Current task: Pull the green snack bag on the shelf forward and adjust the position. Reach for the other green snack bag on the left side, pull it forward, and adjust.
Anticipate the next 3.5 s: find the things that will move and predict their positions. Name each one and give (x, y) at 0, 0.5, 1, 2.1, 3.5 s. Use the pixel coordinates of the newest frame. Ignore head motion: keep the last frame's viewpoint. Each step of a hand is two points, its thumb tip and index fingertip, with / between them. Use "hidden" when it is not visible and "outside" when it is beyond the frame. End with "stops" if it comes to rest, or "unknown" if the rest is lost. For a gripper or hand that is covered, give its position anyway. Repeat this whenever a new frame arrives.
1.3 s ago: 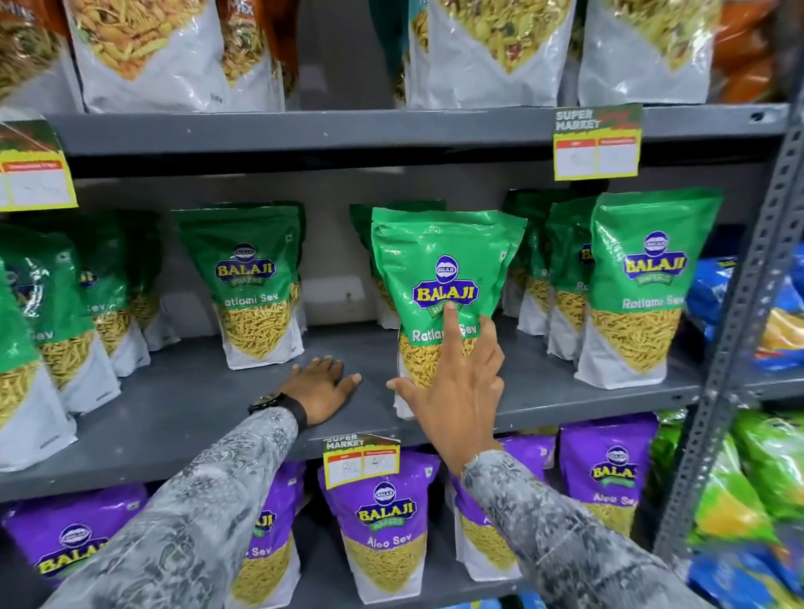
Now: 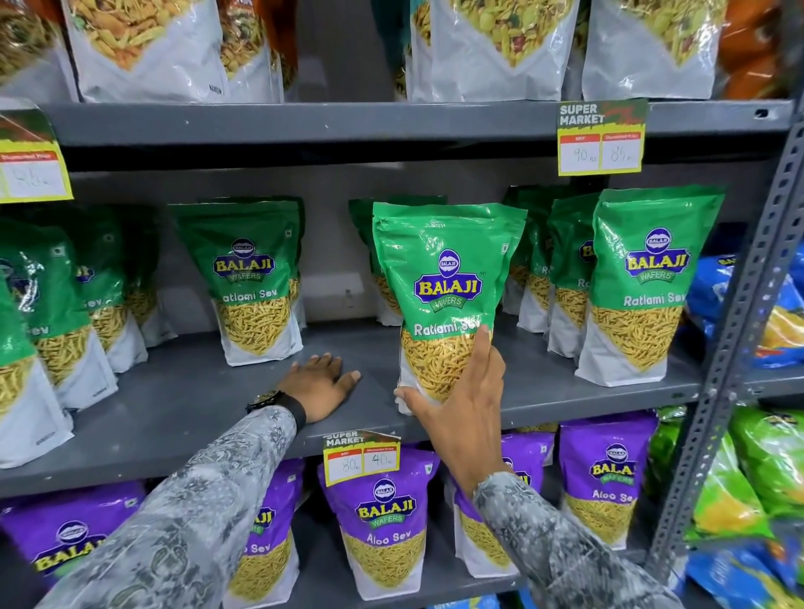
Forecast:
green Balaji Ratlami Sev bag: (247, 284) (247, 284) (247, 284) (251, 297) (231, 321)
left hand: (355, 374)/(339, 365) (346, 368)/(334, 363) (198, 380)/(191, 365) (205, 383)/(205, 369) (197, 387)/(200, 382)
right hand: (399, 392)/(483, 327) (411, 373)/(489, 321) (233, 383)/(258, 322) (191, 359)/(287, 327) (185, 414)/(274, 359)

